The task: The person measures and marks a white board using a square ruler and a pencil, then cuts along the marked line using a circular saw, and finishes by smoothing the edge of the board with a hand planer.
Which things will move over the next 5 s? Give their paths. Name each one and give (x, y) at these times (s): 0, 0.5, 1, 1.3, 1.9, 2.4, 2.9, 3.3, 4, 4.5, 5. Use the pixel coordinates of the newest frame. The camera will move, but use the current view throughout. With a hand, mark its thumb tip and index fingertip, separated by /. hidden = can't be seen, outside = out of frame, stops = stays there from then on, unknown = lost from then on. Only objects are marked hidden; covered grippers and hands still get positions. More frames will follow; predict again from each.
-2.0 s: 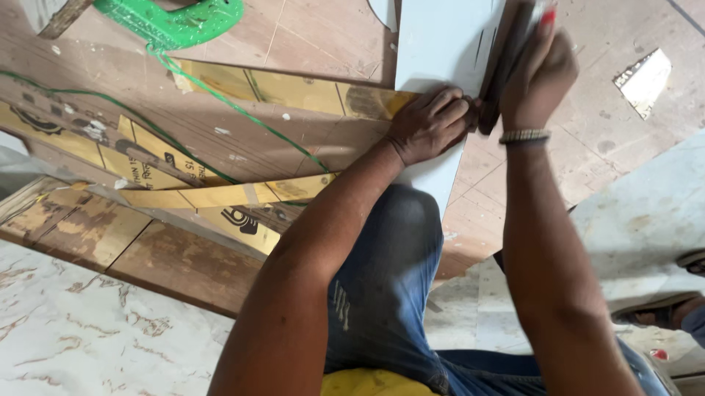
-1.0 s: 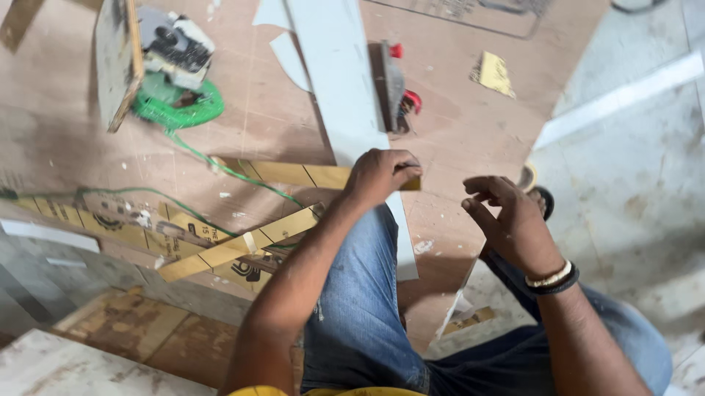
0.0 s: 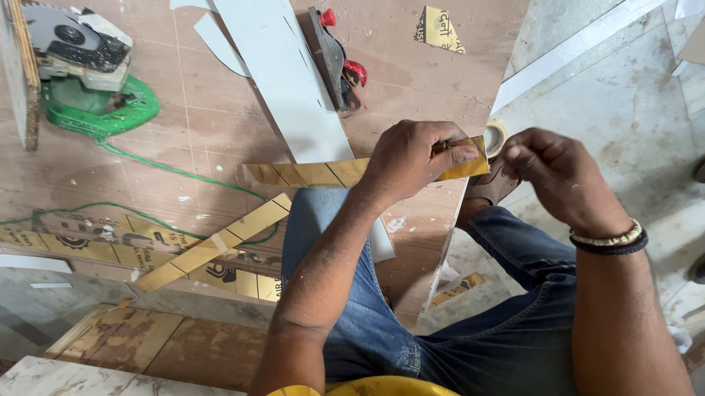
hand planer with red knobs: (334, 61) (334, 61) (334, 61) (334, 61) (334, 61) (334, 61) (334, 61) (321, 55) (341, 101) (336, 69) (345, 112)
gold laminate strip: (361, 172) (358, 172) (357, 171) (356, 170) (351, 173) (221, 199) (239, 146) stops
left hand: (477, 153)/(463, 147) (473, 152)/(460, 144) (472, 154)/(457, 147) (473, 148)/(460, 139) (463, 141)/(455, 132) (335, 126)/(333, 125) (331, 102)/(313, 81) (337, 119)/(320, 92) (338, 119)/(320, 95) (337, 118)/(322, 99) (335, 117)/(320, 93)
right hand: (510, 153)/(499, 157) (497, 174)/(488, 165) (489, 170)/(489, 165) (489, 166)/(495, 164) (517, 145)/(506, 145) (490, 144)/(484, 145) (439, 124)/(440, 125) (322, 43)/(332, 50) (342, 70)/(348, 84) (341, 58)/(351, 76) (342, 74)/(353, 90)

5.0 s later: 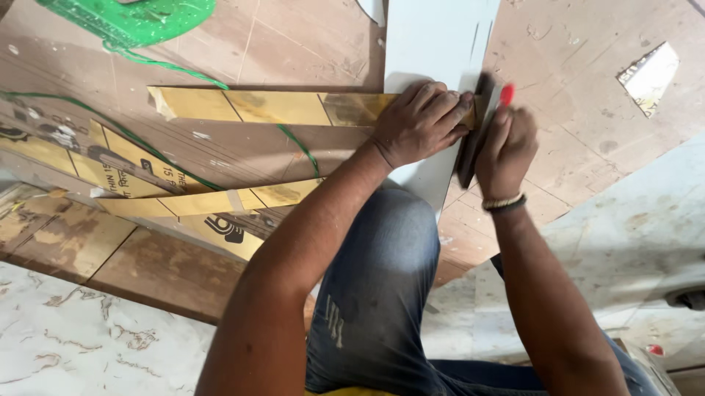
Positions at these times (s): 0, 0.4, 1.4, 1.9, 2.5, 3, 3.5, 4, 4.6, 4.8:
hand planer with red knobs: (483, 128) (483, 123) (504, 53) (476, 136) (469, 131) (492, 89) (488, 85) (486, 85) (465, 117) (480, 126)
gold laminate strip: (317, 108) (316, 102) (319, 101) (317, 108) (307, 104) (311, 101) (313, 110) (313, 135) (362, 173) (387, 145)
left hand: (467, 128)/(469, 91) (469, 123)/(471, 87) (467, 128)/(465, 102) (462, 124)/(466, 94) (461, 58)/(450, 18) (472, 70)/(477, 28) (469, 69)/(486, 31) (466, 92)/(475, 56) (452, 118)/(435, 77) (479, 95)/(465, 48)
right hand: (518, 83)/(507, 102) (514, 91)/(503, 110) (534, 39)/(516, 64) (500, 115)/(489, 127) (497, 117)/(480, 132) (516, 84)/(503, 109) (517, 71)/(502, 98) (515, 66)/(499, 86) (514, 123)/(502, 110) (523, 137)/(514, 129)

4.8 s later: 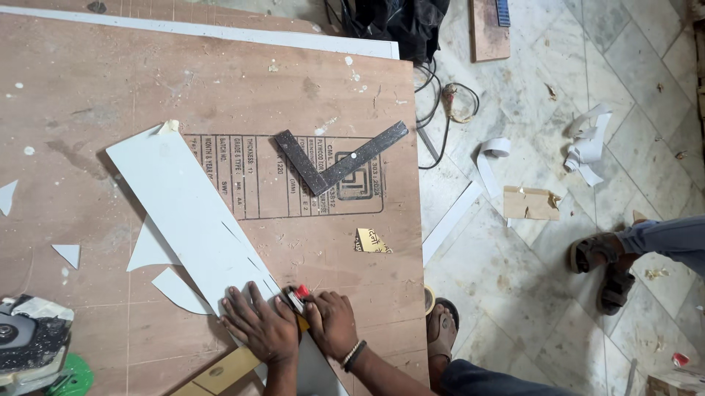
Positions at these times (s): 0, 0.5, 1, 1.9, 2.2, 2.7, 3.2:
hand planer with red knobs: (298, 307) (310, 310) (294, 297) (298, 300) (300, 289) (298, 288) (298, 279)
gold laminate strip: (233, 366) (189, 376) (183, 395) (192, 395) (188, 383) (192, 391) (198, 381)
left hand: (276, 298)/(250, 283) (274, 283)/(244, 271) (273, 295)/(243, 284) (276, 295)/(251, 277) (281, 297)/(264, 275) (280, 297)/(263, 274) (287, 295)/(275, 275)
right hand: (311, 304)/(308, 301) (311, 297)/(315, 306) (301, 290)/(310, 301) (298, 284)/(307, 290) (308, 284)/(315, 294) (303, 282)/(313, 294) (300, 263)/(308, 271)

